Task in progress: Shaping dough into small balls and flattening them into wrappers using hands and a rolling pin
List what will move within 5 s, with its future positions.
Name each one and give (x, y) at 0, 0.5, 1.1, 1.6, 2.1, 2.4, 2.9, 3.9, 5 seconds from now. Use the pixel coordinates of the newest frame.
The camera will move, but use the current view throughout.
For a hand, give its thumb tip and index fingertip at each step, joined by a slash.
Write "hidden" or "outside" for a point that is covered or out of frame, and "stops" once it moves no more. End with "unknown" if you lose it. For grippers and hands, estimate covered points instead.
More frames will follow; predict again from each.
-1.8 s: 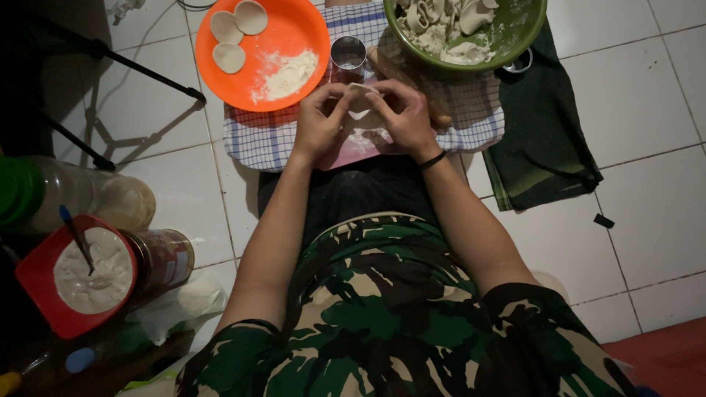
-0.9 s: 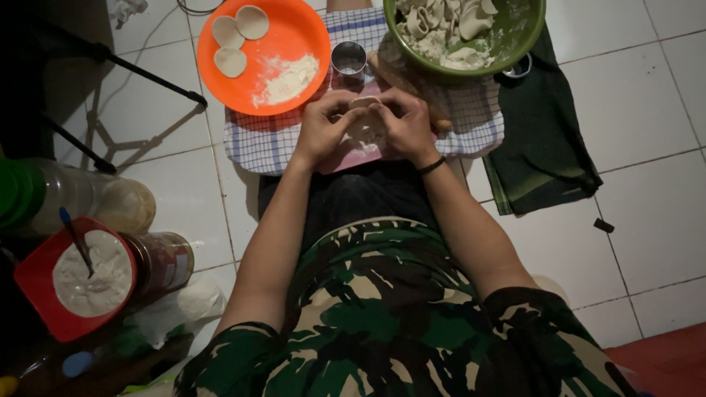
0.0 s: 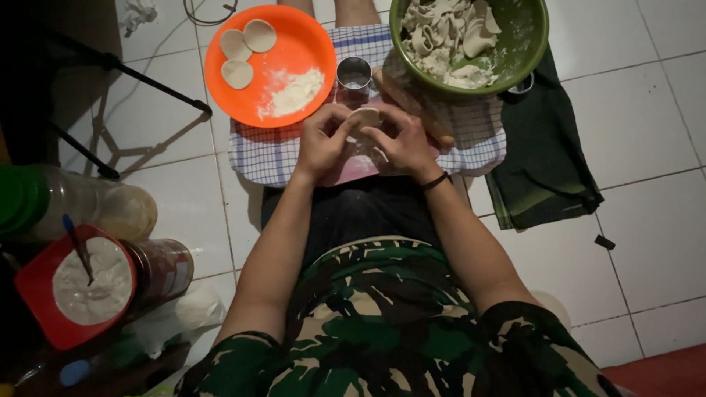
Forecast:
round dough wrapper: (365, 118) (367, 115) (363, 130) (364, 134) (365, 126) (359, 132) (358, 136) (365, 133) (365, 133)
wooden rolling pin: (414, 107) (414, 107) (414, 107) (414, 107) (414, 107) (414, 107) (414, 107) (372, 140) (375, 134)
left hand: (357, 114)/(354, 115) (357, 109)/(359, 103) (348, 105)/(354, 102) (361, 126)/(361, 123) (350, 125)/(353, 125) (346, 120)/(350, 124) (358, 128)/(356, 120) (365, 163)/(370, 139) (373, 155)/(367, 128)
right hand: (359, 132)/(365, 111) (373, 114)/(371, 106) (362, 177)/(358, 142) (373, 147)/(365, 121) (381, 126)/(378, 117) (380, 148)/(376, 141) (364, 161)/(358, 131) (392, 150)/(377, 125) (374, 158)/(372, 127)

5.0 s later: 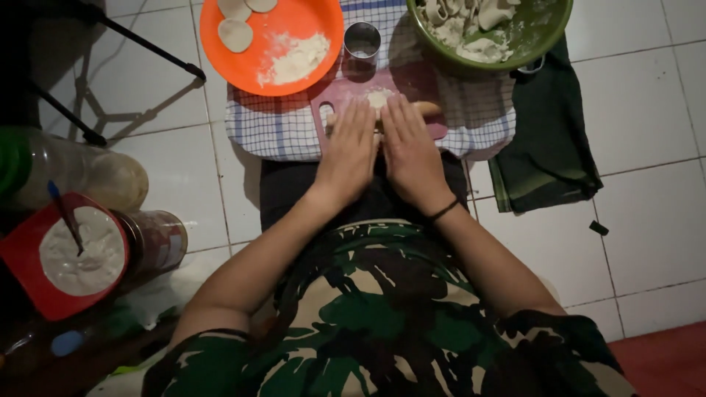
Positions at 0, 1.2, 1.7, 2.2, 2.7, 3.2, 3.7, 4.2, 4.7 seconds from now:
wooden rolling pin: (382, 115) (384, 122) (384, 124) (378, 108) (375, 101) (379, 106) (386, 120) (388, 121) (389, 110)
left hand: (379, 137)/(374, 108) (378, 148)/(370, 120) (380, 154)/(371, 123) (374, 121)/(367, 96) (374, 99)/(364, 77) (373, 121)/(368, 90) (375, 142)/(373, 115) (376, 143)/(374, 116) (377, 127)/(376, 97)
right hand: (380, 140)/(380, 107) (381, 156)/(382, 124) (382, 159)/(381, 127) (378, 128)/(380, 99) (376, 102)/(379, 75) (379, 125)/(384, 93) (381, 152)/(386, 119) (385, 154)/(388, 123) (386, 134)/(391, 100)

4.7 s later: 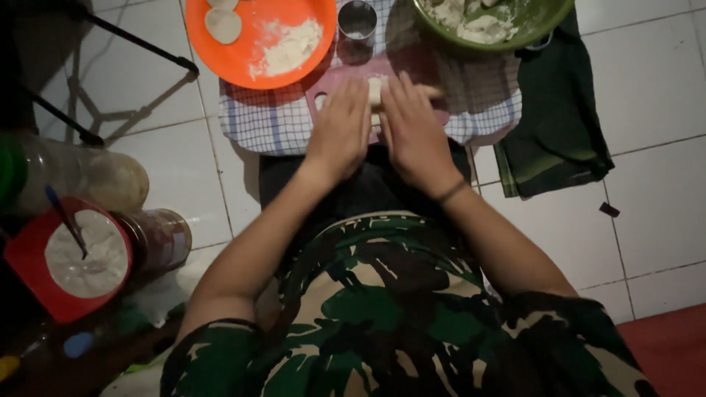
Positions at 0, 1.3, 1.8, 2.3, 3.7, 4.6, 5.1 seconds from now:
round dough wrapper: (375, 110) (375, 110) (381, 112) (384, 98) (374, 104) stops
wooden rolling pin: (382, 96) (405, 81) (413, 81) (417, 75) (385, 109) (378, 84) (385, 109)
left hand: (371, 114)/(368, 84) (323, 99)/(327, 71) (378, 110)/(364, 86) (369, 86)/(361, 81) (378, 136)/(373, 103) (369, 82)/(360, 61) (378, 123)/(366, 90)
right hand: (380, 121)/(383, 86) (423, 100)/(411, 71) (429, 105)/(428, 83) (433, 95)/(435, 78) (392, 125)/(392, 94) (385, 69)/(386, 48) (393, 110)/(395, 77)

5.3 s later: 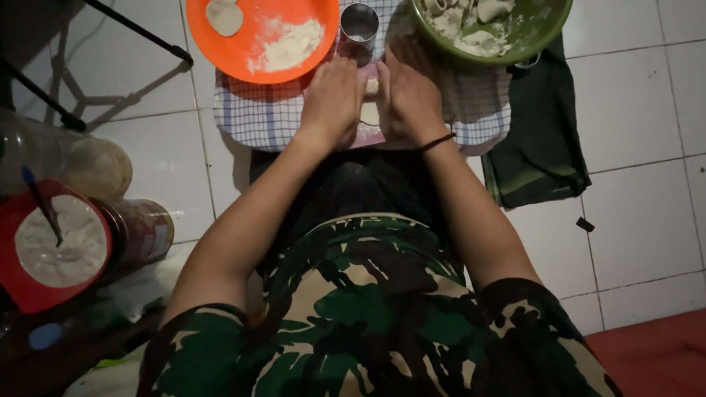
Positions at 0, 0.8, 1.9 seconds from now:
left hand: (362, 85)/(357, 76) (369, 100)/(354, 67) (364, 76)/(358, 67)
right hand: (381, 71)/(388, 46) (383, 90)/(396, 57) (384, 67)/(388, 44)

